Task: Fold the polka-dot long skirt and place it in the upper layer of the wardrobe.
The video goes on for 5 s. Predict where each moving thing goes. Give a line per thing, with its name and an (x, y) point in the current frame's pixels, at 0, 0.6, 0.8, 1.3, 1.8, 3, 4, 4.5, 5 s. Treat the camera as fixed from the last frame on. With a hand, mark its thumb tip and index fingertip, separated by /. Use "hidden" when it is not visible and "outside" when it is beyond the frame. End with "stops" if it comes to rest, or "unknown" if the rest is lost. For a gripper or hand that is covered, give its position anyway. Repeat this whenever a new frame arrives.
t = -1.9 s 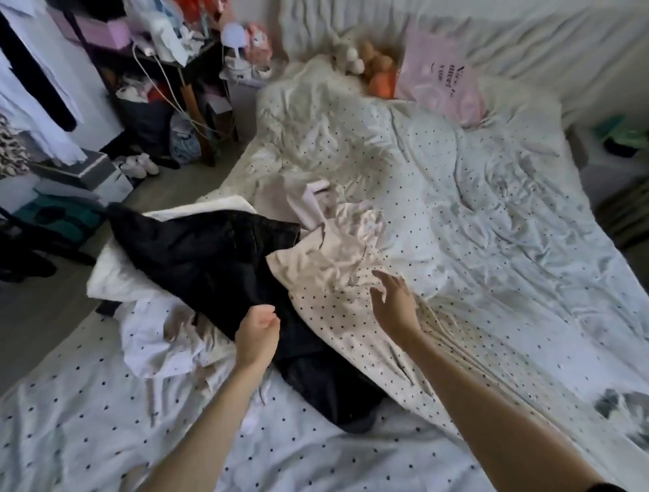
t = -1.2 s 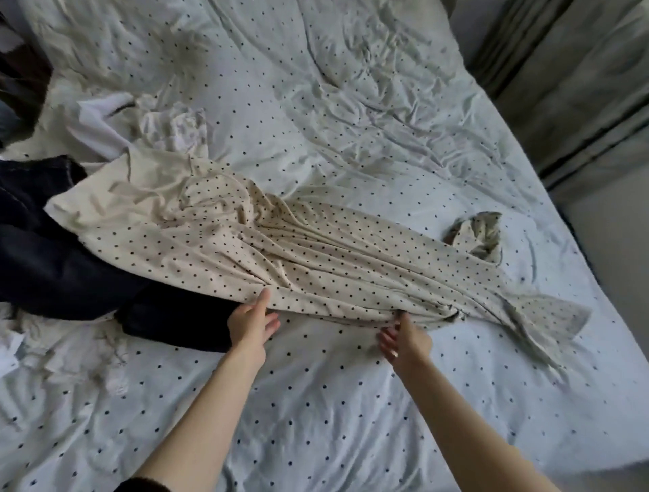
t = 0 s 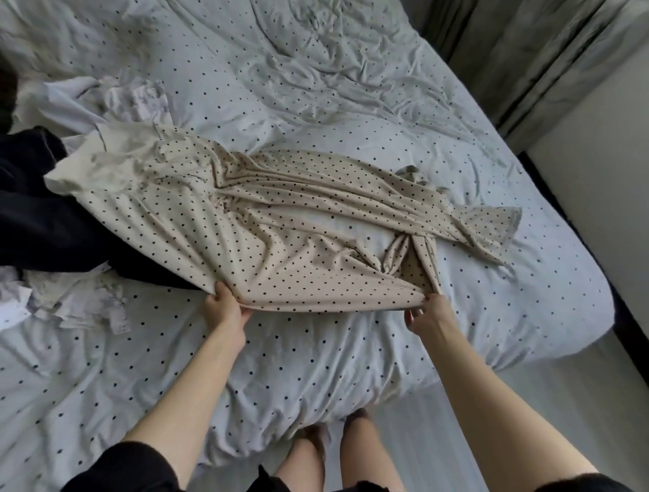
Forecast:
cream polka-dot long skirt: (289, 238) (295, 235) (304, 239) (323, 247) (325, 256) (391, 243) (338, 222) (360, 171) (369, 182)
left hand: (222, 281)/(232, 284) (364, 299)/(363, 298) (357, 310)/(362, 310) (369, 307)/(365, 312) (396, 327)/(392, 328) (502, 253)/(501, 249) (428, 192)/(432, 187) (447, 132)/(442, 133) (454, 232)/(452, 221)
right hand: (420, 301)/(422, 292) (413, 320)/(409, 320) (424, 291)/(425, 292) (480, 315)/(475, 314) (496, 314)/(493, 313) (531, 344)/(539, 351) (484, 238)/(483, 234) (534, 152)/(530, 162) (497, 222)/(496, 211)

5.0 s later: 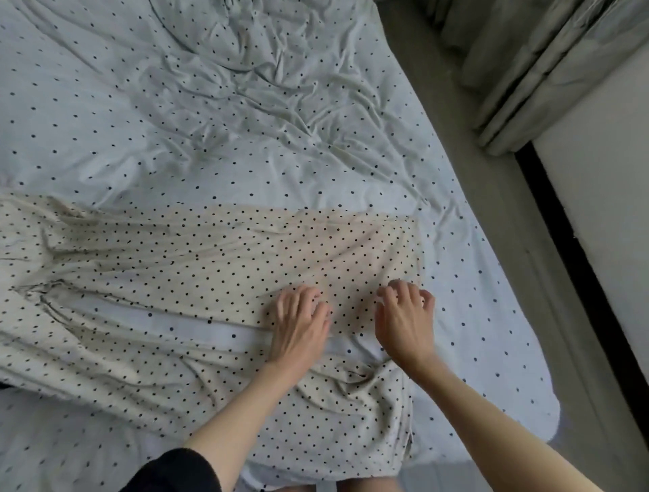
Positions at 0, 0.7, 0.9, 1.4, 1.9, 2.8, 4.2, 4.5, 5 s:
cream polka-dot long skirt: (157, 294) (153, 305) (159, 302) (164, 304) (166, 313) (153, 314) (67, 313) (70, 307) (123, 261)
left hand: (324, 326)/(319, 314) (318, 324)/(324, 318) (340, 336)/(346, 326) (342, 357)/(363, 319) (337, 421)/(346, 379) (191, 431)/(202, 395) outside outside outside/(1, 197)
right hand: (387, 313)/(386, 299) (434, 334)/(423, 316) (451, 354)/(448, 311) (446, 376)/(444, 336) (394, 405)/(405, 407) (269, 417)/(276, 382) (191, 398)/(202, 386) (227, 340)/(234, 325) (251, 213)/(255, 204)

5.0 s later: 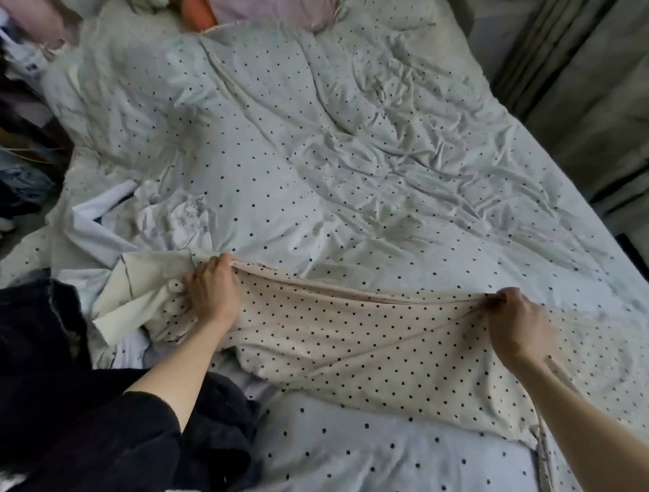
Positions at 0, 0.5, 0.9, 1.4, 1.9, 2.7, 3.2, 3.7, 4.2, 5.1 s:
cream polka-dot long skirt: (365, 345) (361, 332) (384, 337) (408, 356) (462, 356) (442, 347) (405, 347) (420, 365) (439, 377) (340, 327)
left hand: (224, 274)/(231, 263) (243, 279)/(244, 261) (372, 324)/(377, 302) (527, 371)/(524, 336) (563, 356)/(556, 320) (456, 410)/(439, 367) (364, 414)/(402, 365) (429, 452)/(458, 396) (230, 348)/(223, 307) (150, 265)/(130, 274)
right hand: (510, 307)/(503, 296) (492, 305)/(492, 294) (539, 375)/(537, 353) outside outside (491, 405)/(492, 366) (550, 417)/(543, 369) (596, 467)/(589, 408) (357, 389)/(353, 342) (203, 310)/(213, 282)

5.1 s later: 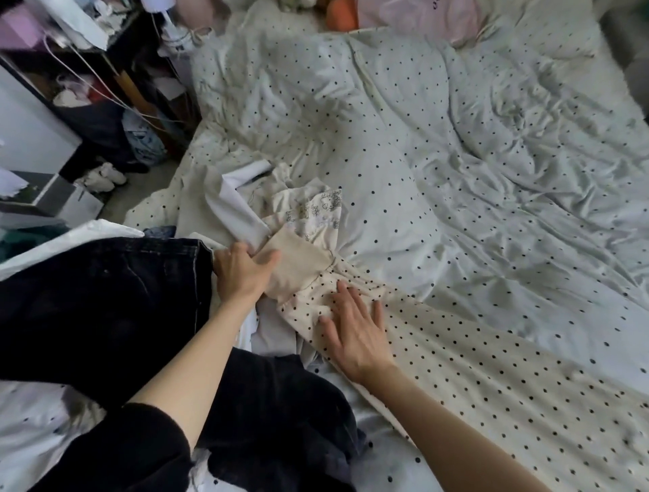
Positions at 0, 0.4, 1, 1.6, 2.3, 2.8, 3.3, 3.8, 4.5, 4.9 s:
cream polka-dot long skirt: (487, 380) (485, 380) (579, 439) (595, 461) outside outside outside outside outside outside
left hand: (277, 250)/(252, 253) (286, 258)/(270, 267) (388, 319)/(388, 311) (376, 333)/(363, 333) (484, 394)/(457, 349) (502, 415)/(486, 397) outside outside/(612, 444) outside outside
right hand: (323, 313)/(333, 284) (313, 318)/(324, 284) (452, 362)/(450, 334) (406, 394)/(401, 357) (613, 486)/(628, 436) (523, 483)/(530, 419) outside outside outside outside

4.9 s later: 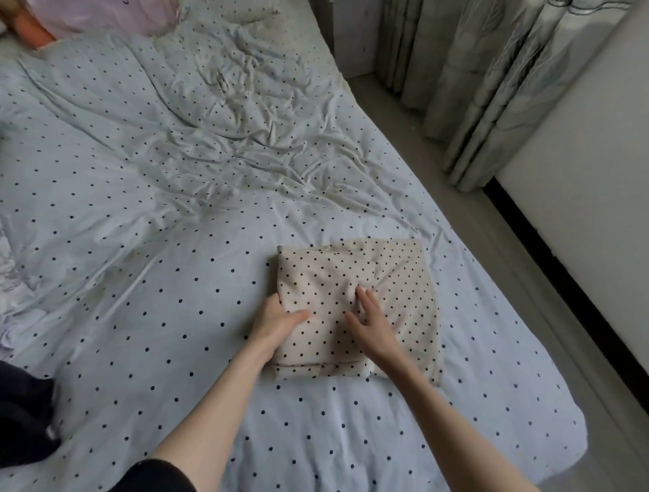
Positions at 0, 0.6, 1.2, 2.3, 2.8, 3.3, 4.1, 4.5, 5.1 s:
cream polka-dot long skirt: (353, 307) (343, 300) (345, 294) (263, 276) (217, 276) (246, 337) hidden hidden hidden
left hand: (311, 311)/(301, 299) (357, 318)/(355, 291) (293, 362)/(327, 305) (228, 268)/(240, 268) (198, 300)/(210, 286) (202, 316)/(231, 296) unknown
right hand: (347, 310)/(358, 283) (389, 293)/(376, 312) (329, 345)/(345, 304) (243, 319)/(291, 262) (257, 309)/(251, 280) (271, 345)/(282, 306) unknown

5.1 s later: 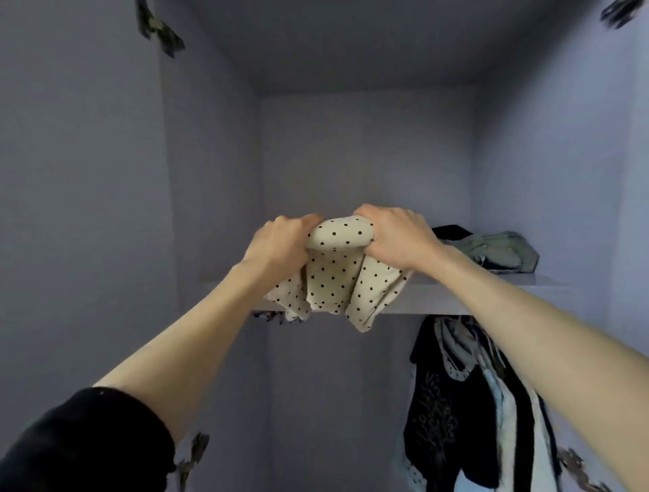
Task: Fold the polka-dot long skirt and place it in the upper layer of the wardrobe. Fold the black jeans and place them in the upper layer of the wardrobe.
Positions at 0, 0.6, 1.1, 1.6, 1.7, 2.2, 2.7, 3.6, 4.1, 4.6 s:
cream polka-dot long skirt: (337, 264) (389, 262) (389, 255) (382, 259) (382, 259) (382, 259) hidden hidden hidden hidden
left hand: (290, 239)/(323, 214) (361, 267)/(383, 248) (386, 266)/(389, 250) (399, 299)/(405, 286) (413, 333)/(420, 316) outside unknown
right hand: (366, 238)/(351, 220) (416, 263)/(394, 244) (398, 272)/(390, 248) (422, 306)/(423, 288) (436, 344)/(438, 322) outside unknown

